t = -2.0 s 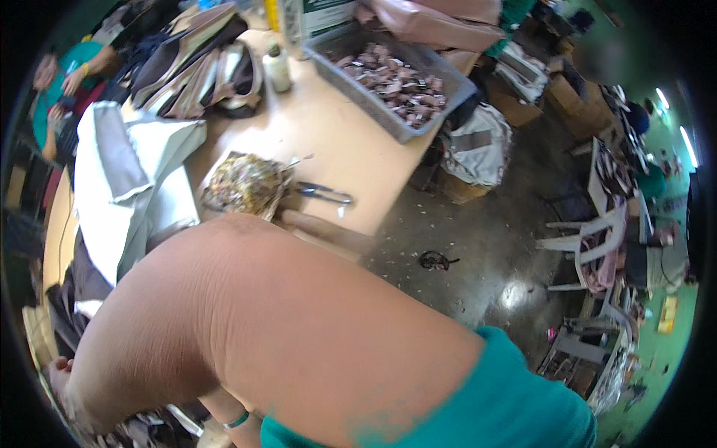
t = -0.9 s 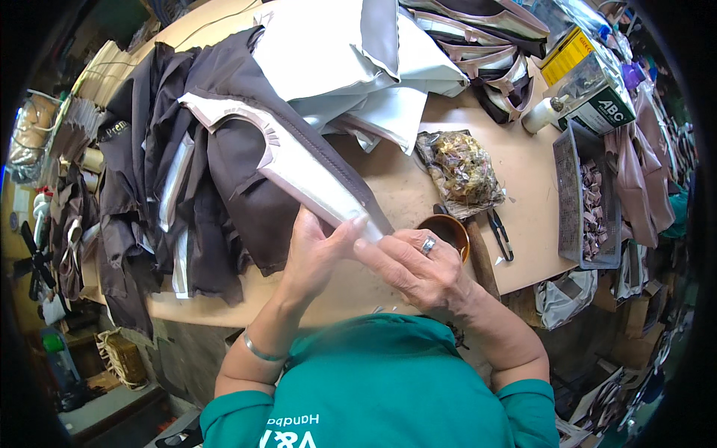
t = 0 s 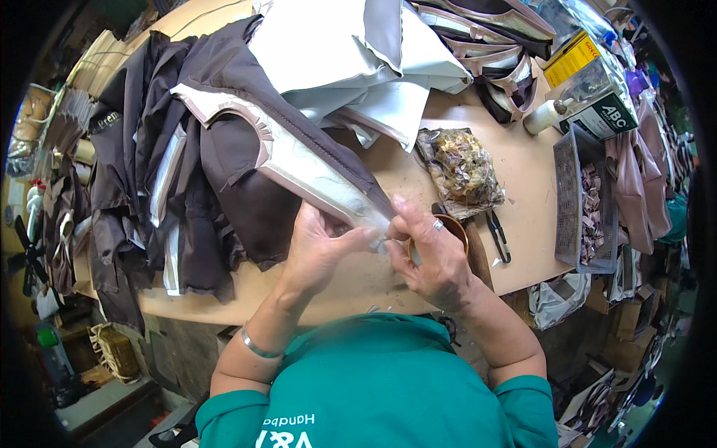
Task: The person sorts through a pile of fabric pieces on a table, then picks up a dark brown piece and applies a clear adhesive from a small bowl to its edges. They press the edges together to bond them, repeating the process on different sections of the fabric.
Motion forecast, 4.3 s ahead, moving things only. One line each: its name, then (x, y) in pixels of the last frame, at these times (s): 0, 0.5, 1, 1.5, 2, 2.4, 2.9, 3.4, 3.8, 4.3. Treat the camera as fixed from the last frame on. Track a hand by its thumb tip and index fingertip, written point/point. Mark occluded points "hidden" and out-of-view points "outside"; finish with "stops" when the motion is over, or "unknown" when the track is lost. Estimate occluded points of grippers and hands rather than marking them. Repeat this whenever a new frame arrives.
dark brown bag lining with pink and white trim: (267, 151) (266, 154) (267, 154) (265, 156) (273, 155) (271, 156) (266, 150) (258, 147) (247, 165) (275, 190)
black thread snips: (497, 236) (497, 236) (497, 236) (497, 236) (497, 236) (522, 220) (520, 214) (518, 209) (517, 206) (514, 221)
left hand: (373, 229)/(353, 186) (372, 229)/(354, 189) (369, 230)/(353, 190) (369, 223)/(355, 186) (373, 255)/(350, 199) (375, 256)/(356, 196) (378, 261)/(372, 197) (368, 234)/(365, 198) (282, 181)/(250, 149) (333, 221)/(326, 199)
right hand: (399, 236)/(400, 194) (398, 235)/(399, 189) (395, 240)/(386, 203) (415, 263)/(413, 223) (502, 228)/(511, 205) (510, 232)/(517, 206) (421, 271)/(403, 237) (470, 243)/(466, 210) (520, 215)/(529, 189) (368, 262)/(379, 195)

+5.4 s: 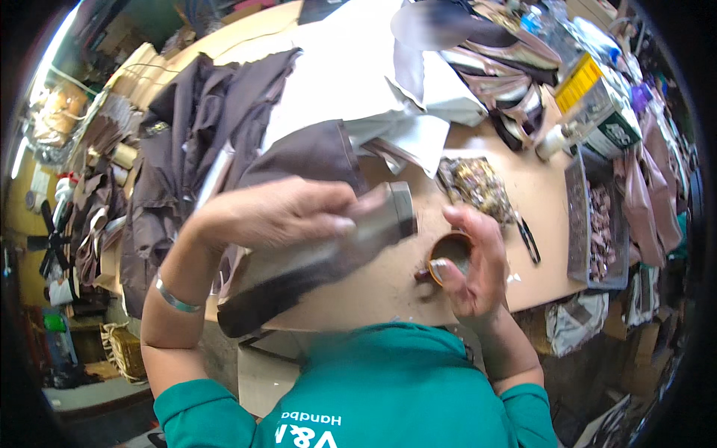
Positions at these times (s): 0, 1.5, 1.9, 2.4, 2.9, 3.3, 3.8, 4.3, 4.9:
dark brown bag lining with pink and white trim: (308, 218) (322, 279) (322, 279) (321, 284) (321, 286) (320, 286) (321, 288) (317, 279) (300, 254)
left hand: (341, 222)/(337, 215) (384, 277)/(379, 288) (385, 292)/(383, 298) (384, 290)/(385, 294) (383, 299)/(381, 300) (380, 295)/(373, 300) (383, 304)/(375, 304) (304, 234)/(304, 226) (352, 291)/(360, 289)
right hand: (441, 256)/(457, 215) (411, 304)/(392, 271) (400, 294)/(372, 277) (399, 287)/(375, 262) (400, 292)/(380, 268) (395, 283)/(381, 258) (396, 289)/(375, 268) (428, 286)/(420, 254) (423, 301)/(414, 275)

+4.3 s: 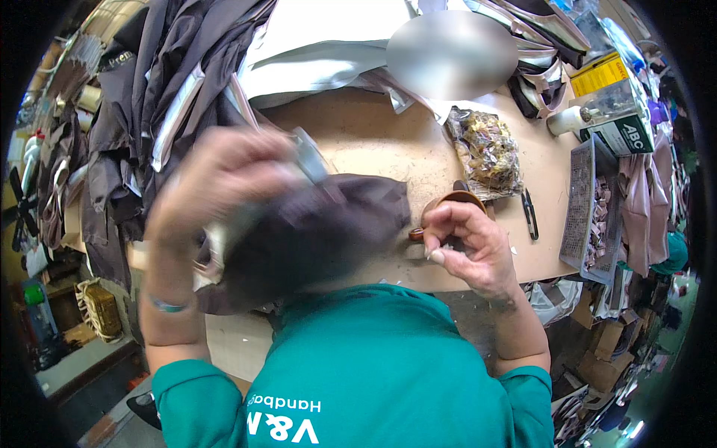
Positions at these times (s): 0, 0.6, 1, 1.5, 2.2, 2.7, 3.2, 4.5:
dark brown bag lining with pink and white trim: (297, 235) (276, 199) (280, 206) (272, 202) (278, 217) (206, 157) (284, 174) (284, 186)
left hand: (283, 175)/(283, 163) (338, 248)/(348, 248) (349, 277)/(359, 280) (341, 231)/(352, 219) (345, 261)/(340, 247) (173, 161)/(162, 153) (342, 254)/(348, 239) (325, 221)/(341, 220)
right hand: (434, 252)/(426, 212) (424, 268)/(416, 235) (388, 266)/(381, 243) (415, 280)/(405, 250) (452, 260)/(457, 226) (461, 280)/(472, 260) (383, 242)/(391, 193) (376, 283)/(382, 245)

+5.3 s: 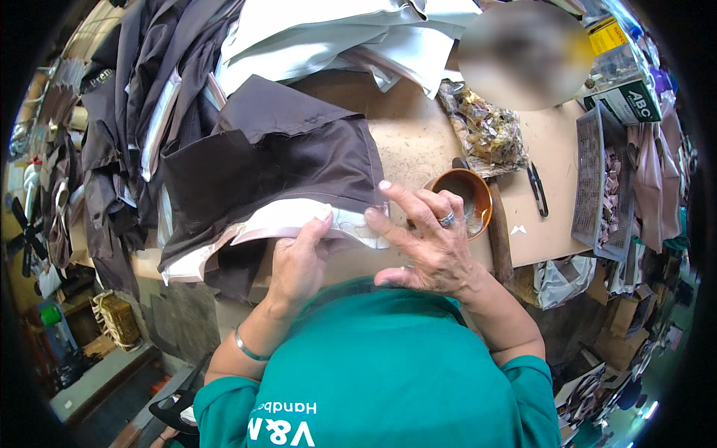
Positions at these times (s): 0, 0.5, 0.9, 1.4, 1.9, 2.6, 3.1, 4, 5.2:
dark brown bag lining with pink and white trim: (274, 181) (280, 183) (287, 188) (282, 186) (280, 177) (352, 249) (357, 250) (315, 234) (313, 216)
left hand: (320, 216)/(336, 210) (312, 216)/(331, 210) (318, 225)/(335, 218) (315, 221)/(333, 209) (269, 228)/(291, 206) (368, 204)/(378, 178) (388, 216)/(402, 184) (376, 227)/(390, 186) (330, 173)/(350, 128)
right hand: (378, 281)/(386, 226) (445, 249)/(468, 218) (430, 310)/(417, 230) (384, 310)/(375, 235) (412, 301)/(413, 233) (460, 289)/(476, 244) (389, 284)/(407, 187) (387, 259)/(409, 160) (408, 191)/(419, 117)

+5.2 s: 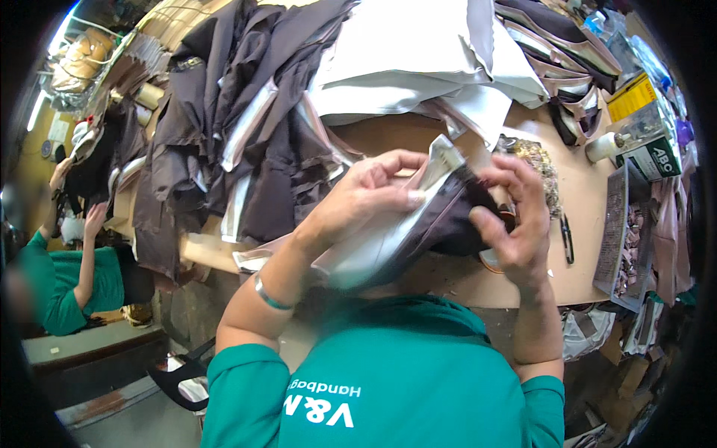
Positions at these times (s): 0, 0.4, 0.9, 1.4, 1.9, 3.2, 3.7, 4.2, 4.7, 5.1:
dark brown bag lining with pink and white trim: (398, 230) (433, 196) (362, 111) (383, 153) (408, 160) (411, 160) (410, 160) (411, 159) (412, 159) (414, 149)
left hand: (421, 198)/(435, 166) (375, 267)/(386, 239) (246, 125)/(249, 109) (346, 240)/(348, 223) (405, 230)/(417, 221) (395, 214)/(405, 213) (394, 220)/(406, 219) (399, 216)/(414, 215) (401, 212)/(417, 211) (360, 195)/(375, 179)
right hand: (473, 221)/(488, 166) (533, 144)/(549, 96) (527, 241)/(541, 202) (500, 286)/(515, 259) (456, 326)/(456, 290) (456, 300)/(463, 282) (493, 288)/(511, 269) (457, 339)/(441, 286) (428, 338)/(435, 266) (474, 342)/(478, 289)

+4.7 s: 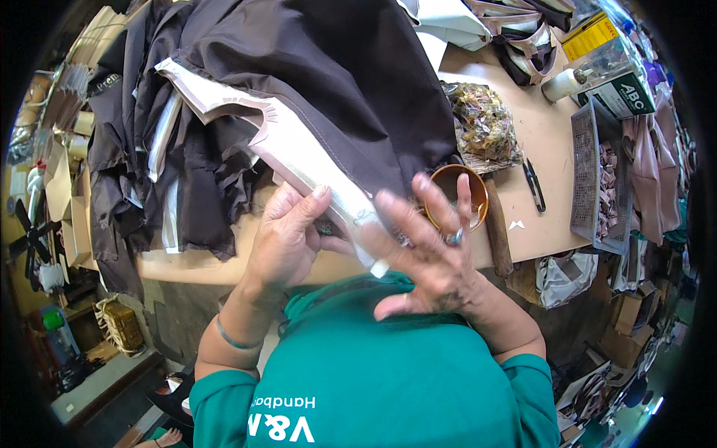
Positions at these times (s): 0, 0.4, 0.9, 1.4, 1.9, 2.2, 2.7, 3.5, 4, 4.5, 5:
dark brown bag lining with pink and white trim: (323, 123) (321, 111) (333, 40) (323, 37) (354, 40) (335, 29) (326, 67) (298, 75) stops
left hand: (318, 187)/(341, 181) (265, 179)/(284, 155) (361, 130)/(345, 67) (416, 122)/(424, 89) (428, 86)/(432, 77) (401, 104)/(408, 89) (434, 136)/(417, 145) (430, 154)/(415, 173) (422, 161)/(411, 176) (417, 161)/(413, 175) (414, 164)/(420, 170)
right hand: (378, 325)/(372, 241) (433, 324)/(429, 261) (453, 242)/(462, 207) (457, 252)/(471, 228) (499, 158)/(530, 119) (489, 140)/(528, 85) (472, 166)/(478, 132) (448, 160)/(443, 113) (443, 166)/(446, 119) (440, 160)/(424, 117) (434, 176)/(422, 121)

